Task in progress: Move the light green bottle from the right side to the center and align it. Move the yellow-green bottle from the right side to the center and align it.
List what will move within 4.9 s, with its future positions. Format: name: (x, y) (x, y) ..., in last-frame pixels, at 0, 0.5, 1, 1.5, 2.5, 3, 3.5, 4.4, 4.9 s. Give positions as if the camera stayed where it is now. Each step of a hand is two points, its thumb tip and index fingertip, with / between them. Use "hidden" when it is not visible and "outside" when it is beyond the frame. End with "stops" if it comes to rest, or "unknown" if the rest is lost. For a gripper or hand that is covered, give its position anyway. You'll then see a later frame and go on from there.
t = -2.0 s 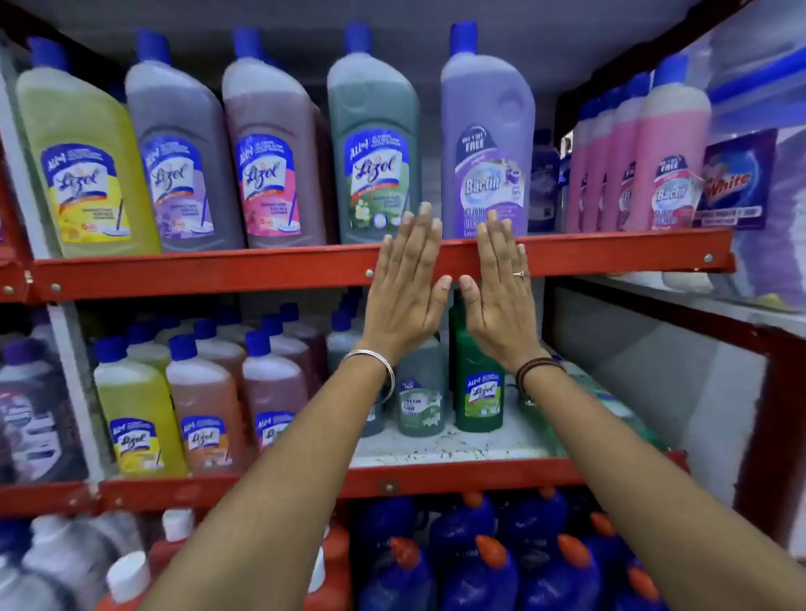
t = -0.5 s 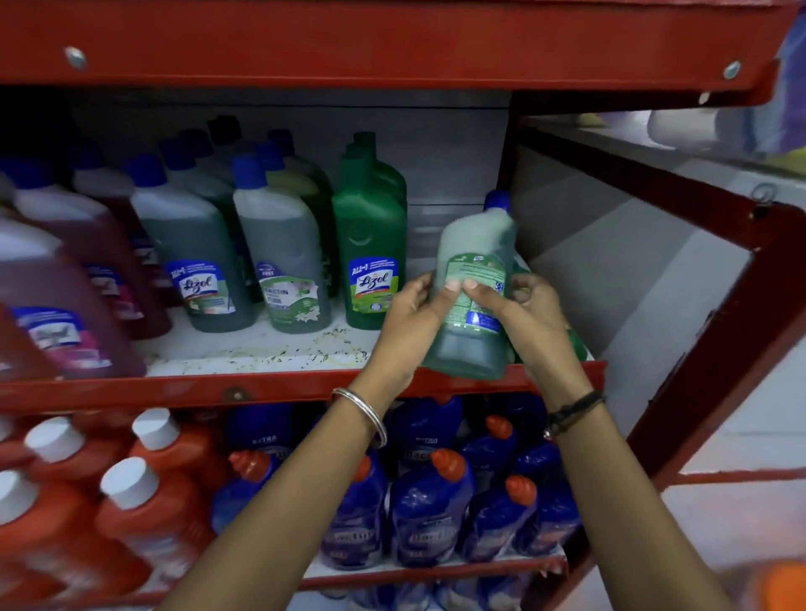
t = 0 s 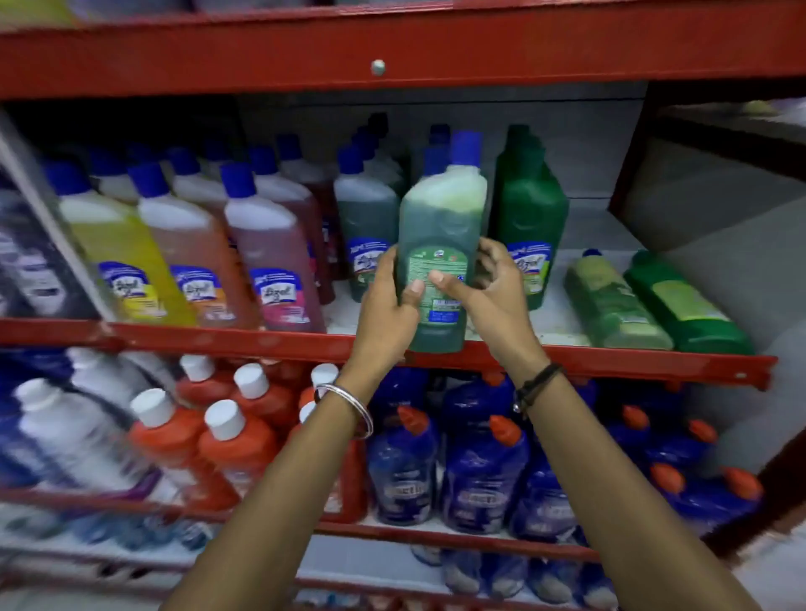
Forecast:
light green Lizol bottle with blue cap: (440, 248) (369, 249) (365, 243) (362, 244) (361, 253) stops
yellow-green Bactin bottle with blue cap: (613, 304) (613, 304) (613, 304) (613, 304) (607, 294) (602, 267) (459, 252) (447, 249) (445, 252)
left hand: (423, 282)/(408, 248) (371, 296)/(348, 268) (384, 313)/(348, 268) (387, 308)/(326, 263) (620, 282)/(586, 291) (590, 297)/(578, 273) (448, 301)/(433, 267) (464, 303)/(419, 263) (452, 314)/(400, 271)
right hand: (430, 275)/(460, 243) (381, 286)/(399, 259) (372, 279)/(384, 259) (374, 270)/(388, 258) (639, 291)/(641, 303) (601, 283)/(615, 260) (457, 292)/(478, 247) (438, 271)/(452, 254) (467, 261)/(464, 249)

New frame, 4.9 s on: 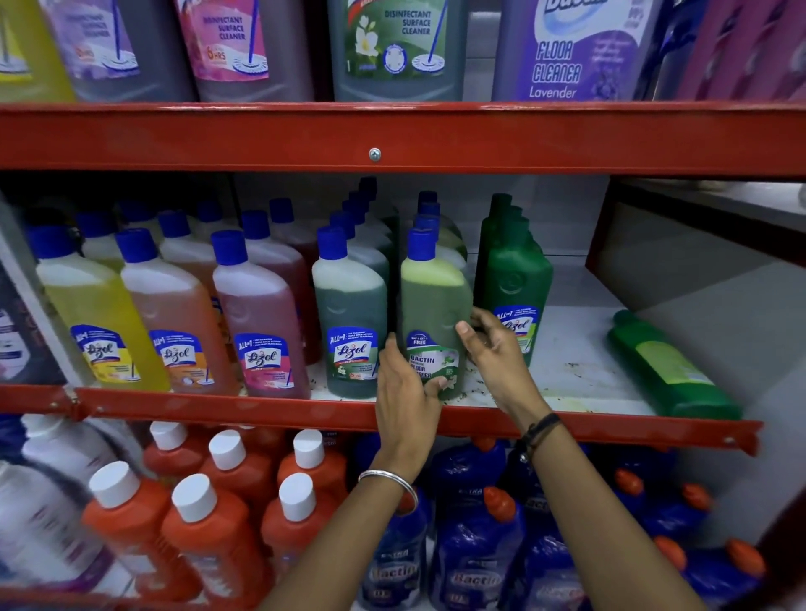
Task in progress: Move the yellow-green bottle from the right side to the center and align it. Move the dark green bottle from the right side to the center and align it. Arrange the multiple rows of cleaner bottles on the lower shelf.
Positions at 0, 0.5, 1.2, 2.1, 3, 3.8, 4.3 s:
dark green Lizol bottle with green cap: (670, 368) (670, 368) (651, 344) (526, 321) (527, 318) (533, 330) (533, 330)
left hand: (442, 378)/(389, 334) (555, 349)/(544, 315) (661, 368)/(599, 330) (521, 363)/(506, 354) (504, 385)/(486, 322) (498, 381)/(468, 345) (413, 344)/(395, 304)
right hand: (457, 326)/(453, 312) (588, 340)/(583, 339) (667, 349)/(662, 356) (534, 352)/(536, 326) (555, 342)/(541, 328) (579, 368)/(573, 347) (467, 335)/(471, 318)

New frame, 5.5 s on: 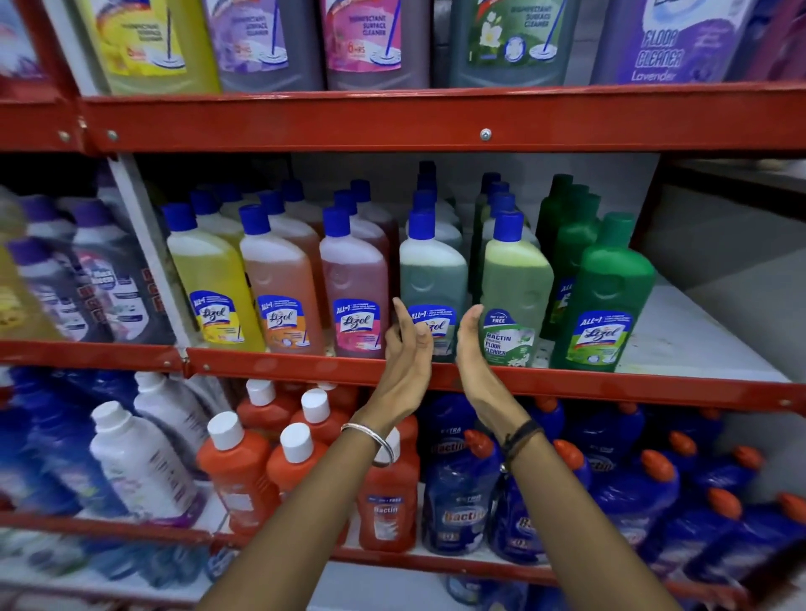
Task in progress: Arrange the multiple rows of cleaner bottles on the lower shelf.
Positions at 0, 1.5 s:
light green Lizol bottle with blue cap: (431, 289) (409, 291)
left hand: (428, 323)/(395, 294) (251, 315)/(270, 315)
right hand: (471, 305)/(461, 301) (285, 323)/(298, 326)

